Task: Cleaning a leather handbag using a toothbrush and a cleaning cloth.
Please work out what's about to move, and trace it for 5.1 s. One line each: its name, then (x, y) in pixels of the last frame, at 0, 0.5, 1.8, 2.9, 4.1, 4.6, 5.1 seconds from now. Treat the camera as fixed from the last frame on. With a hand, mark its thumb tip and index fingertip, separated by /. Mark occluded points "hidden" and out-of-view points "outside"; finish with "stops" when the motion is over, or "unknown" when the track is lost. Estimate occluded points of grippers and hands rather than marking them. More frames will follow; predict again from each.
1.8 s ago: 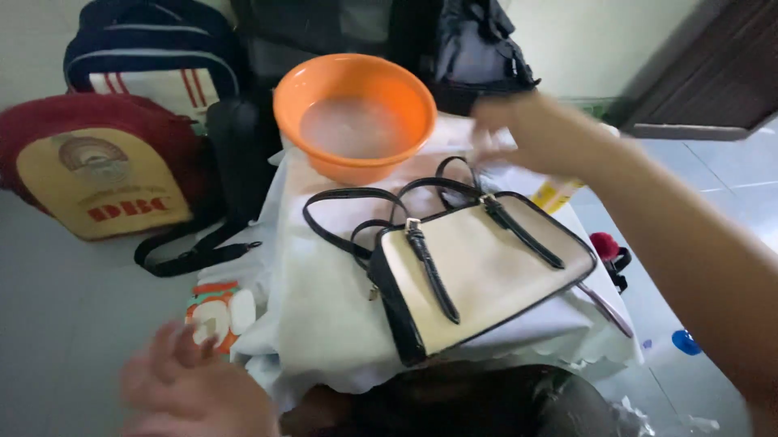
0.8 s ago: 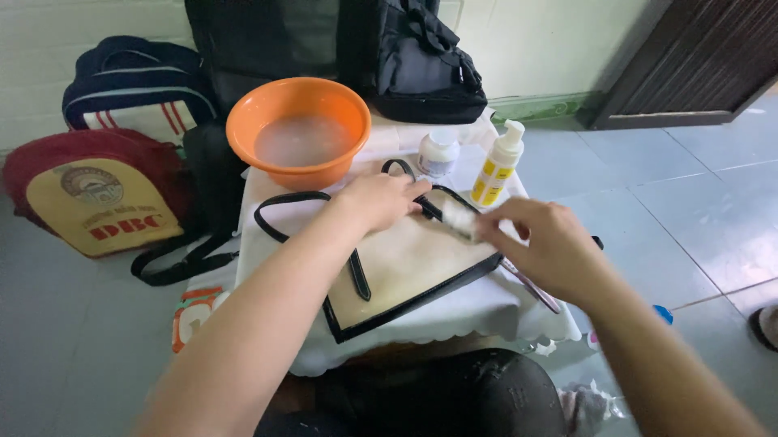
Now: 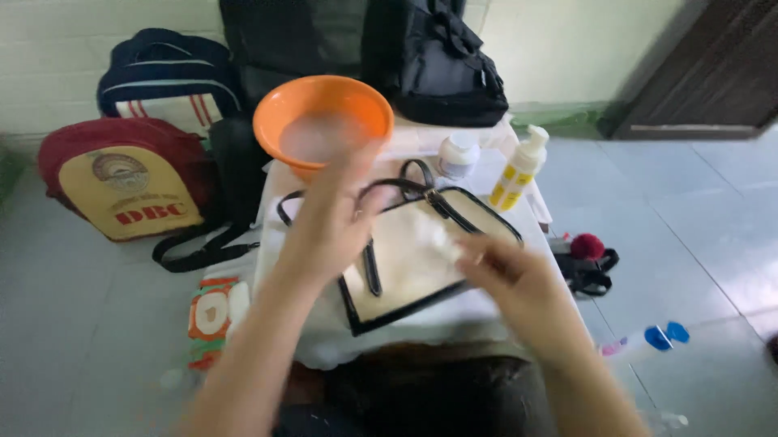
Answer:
grey and pink cleaning cloth: hidden hidden (353, 105) hidden hidden (322, 120) (322, 115)
small white wet wipe: (438, 240) (296, 98) hidden hidden hidden hidden hidden
left hand: (373, 205)/(380, 163) (168, 345)/(179, 334) (174, 349)/(183, 328) (169, 348)/(167, 330) unknown
right hand: (465, 266)/(458, 259) (323, 112)/(323, 114) (346, 85)/(343, 96) (354, 69)/(359, 82) (262, 115)/(273, 82) (315, 47)/(326, 33) (327, 35)/(335, 76)

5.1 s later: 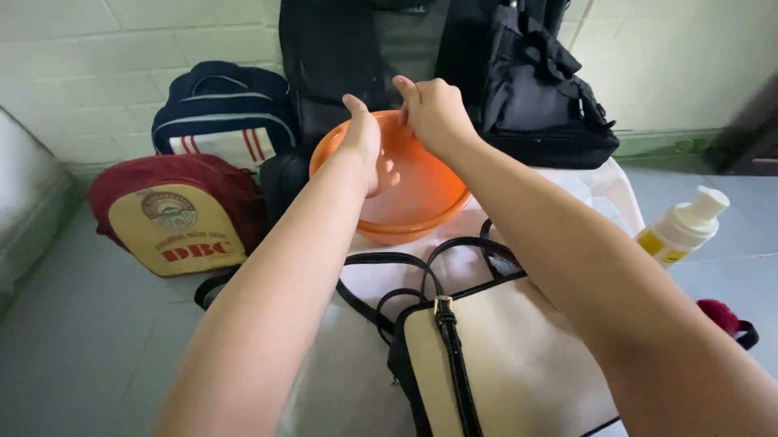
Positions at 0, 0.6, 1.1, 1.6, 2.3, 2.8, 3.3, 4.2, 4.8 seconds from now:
grey and pink cleaning cloth: (389, 171) (391, 165) hidden hidden hidden (395, 168) (519, 239) outside outside
left hand: (342, 100)/(375, 137) (356, 91)/(403, 120) (377, 98)/(396, 152) (374, 100)/(390, 121) (370, 47)/(381, 65) (403, 91)/(418, 139) (505, 220)/(494, 227) outside (414, 355)/(390, 325)
right hand: (400, 82)/(407, 127) (381, 127)/(378, 113) (438, 123)/(406, 108) (438, 160)/(408, 111) (449, 149)/(431, 108) (414, 142)/(411, 133) (542, 198)/(532, 222) outside outside/(475, 394)

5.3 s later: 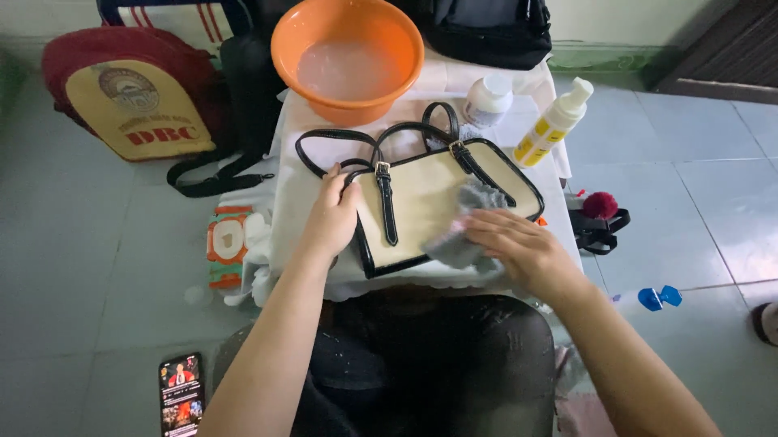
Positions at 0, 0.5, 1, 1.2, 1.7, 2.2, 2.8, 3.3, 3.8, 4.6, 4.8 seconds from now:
cream handbag with black trim: (444, 200) (445, 195) (442, 199) (437, 203) (446, 196) (445, 200) (446, 207) (446, 207) (424, 201) stops
grey and pink cleaning cloth: (468, 228) (469, 210) (393, 240) (426, 182) (365, 178) (401, 292) (351, 247) (381, 253) (354, 228) (349, 208) (341, 210)
left hand: (358, 179)/(351, 170) (357, 176)/(349, 157) (342, 176)/(339, 159) (339, 174)/(349, 160) (355, 208)/(343, 193) (338, 178)/(349, 178) (258, 244)/(298, 205) (364, 247)/(350, 232) (359, 234)/(335, 233) (354, 216)/(330, 223) (347, 215)/(316, 226)
right hand: (487, 246)/(467, 232) (489, 233)/(481, 222) (402, 251)/(387, 251) (468, 163)/(445, 164) (352, 204)/(346, 186) (441, 286)/(422, 298) (445, 254)/(423, 223) (512, 209)/(542, 176) (485, 229)/(511, 204) (484, 243)/(516, 260) (480, 244)/(516, 262)

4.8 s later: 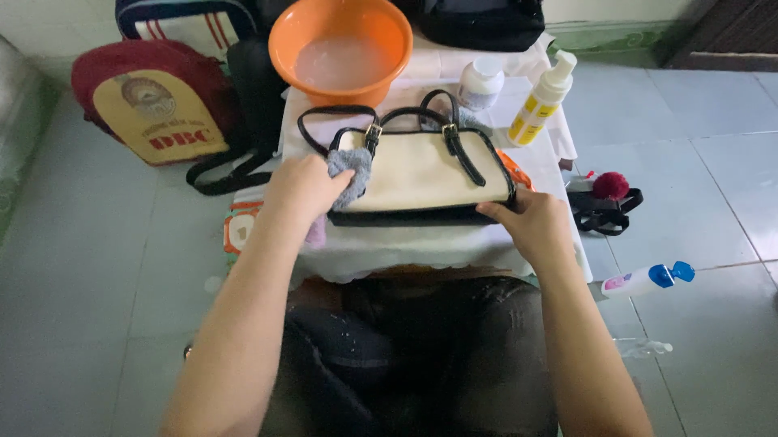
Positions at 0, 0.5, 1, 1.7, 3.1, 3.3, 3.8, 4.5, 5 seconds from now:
grey and pink cleaning cloth: (346, 176) (332, 130) (325, 171) (399, 277) (386, 223) (346, 226) (482, 153) (486, 173) (526, 175)
left hand: (350, 178)/(325, 191) (347, 136)/(322, 144) (339, 158)/(316, 181) (377, 266)/(394, 234) (346, 178)/(346, 182) (352, 181)/(340, 185) (501, 200)/(454, 139) (481, 201)/(454, 149) (494, 214)/(458, 149)
right hand: (478, 208)/(514, 227) (480, 205)/(509, 222) (482, 207)/(508, 223) (484, 208)/(511, 223) (407, 216)/(391, 204) (379, 211)/(363, 206) (496, 130)/(508, 145) (510, 179)/(517, 193) (532, 165)/(550, 158)

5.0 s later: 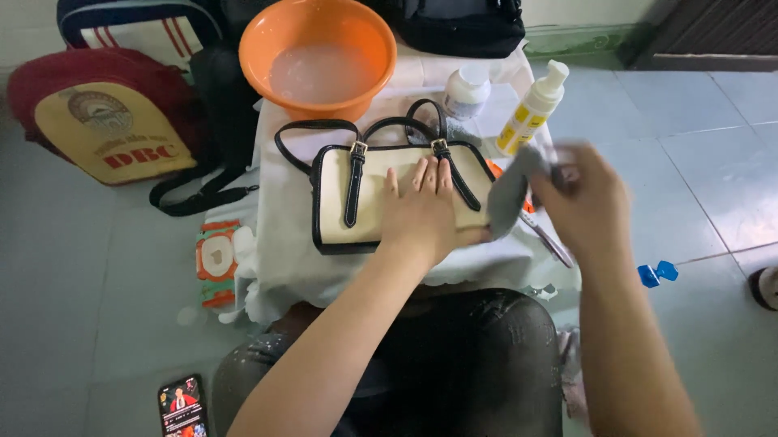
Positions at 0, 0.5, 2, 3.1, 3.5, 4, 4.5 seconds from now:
grey and pink cleaning cloth: (515, 188) (473, 165) (446, 155) (475, 190) (586, 203) (460, 214) (528, 235)
left hand: (485, 231)/(443, 162) (471, 238)/(440, 164) (478, 239)/(431, 146) (460, 211)/(451, 141) (470, 249)/(436, 140) (395, 259)/(418, 172) (394, 246)/(391, 158)
right hand: (521, 178)/(539, 170) (484, 154)/(492, 159) (460, 167)/(471, 168) (488, 193)/(490, 216) (588, 236)/(596, 227) (448, 248)/(455, 215) (554, 243)/(545, 212)

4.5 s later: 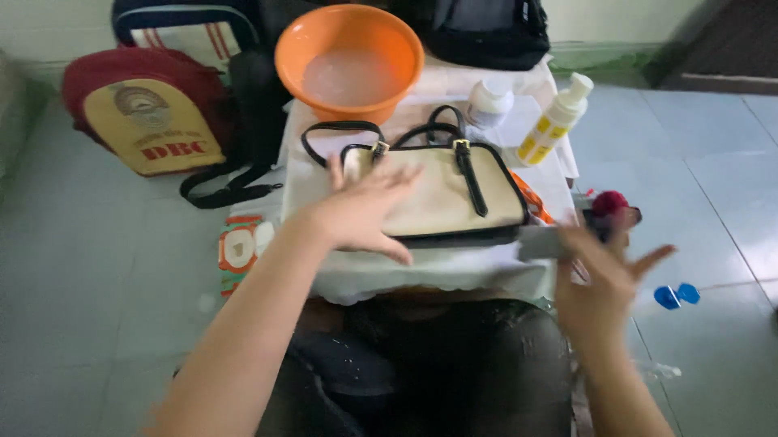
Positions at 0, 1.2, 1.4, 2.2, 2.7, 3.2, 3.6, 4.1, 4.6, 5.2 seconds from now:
cream handbag with black trim: (432, 194) (410, 203) (415, 205) (419, 206) (413, 202) (416, 219) (412, 221) (418, 225) (411, 227) (411, 227)
grey and pink cleaning cloth: (545, 243) hidden hidden (352, 180) (472, 111) (395, 242) (548, 237) (500, 209) (545, 234) (491, 259)
left hand: (411, 249)/(411, 164) (332, 182)/(336, 165) (329, 185)/(335, 165) (330, 186)/(336, 164) (331, 190)/(324, 164) (334, 194)/(324, 154) (445, 286)/(449, 226) (418, 262)/(409, 239) (408, 276)/(388, 210) (486, 279)/(468, 202)
right hand: (571, 251)/(562, 221) (425, 178)/(433, 173) (379, 199)/(393, 201) (372, 210)/(370, 218) (458, 144)/(465, 126) (419, 266)/(402, 246) (591, 243)/(560, 217) (506, 247)/(504, 203) (574, 240)/(563, 229) (536, 243)/(501, 239)

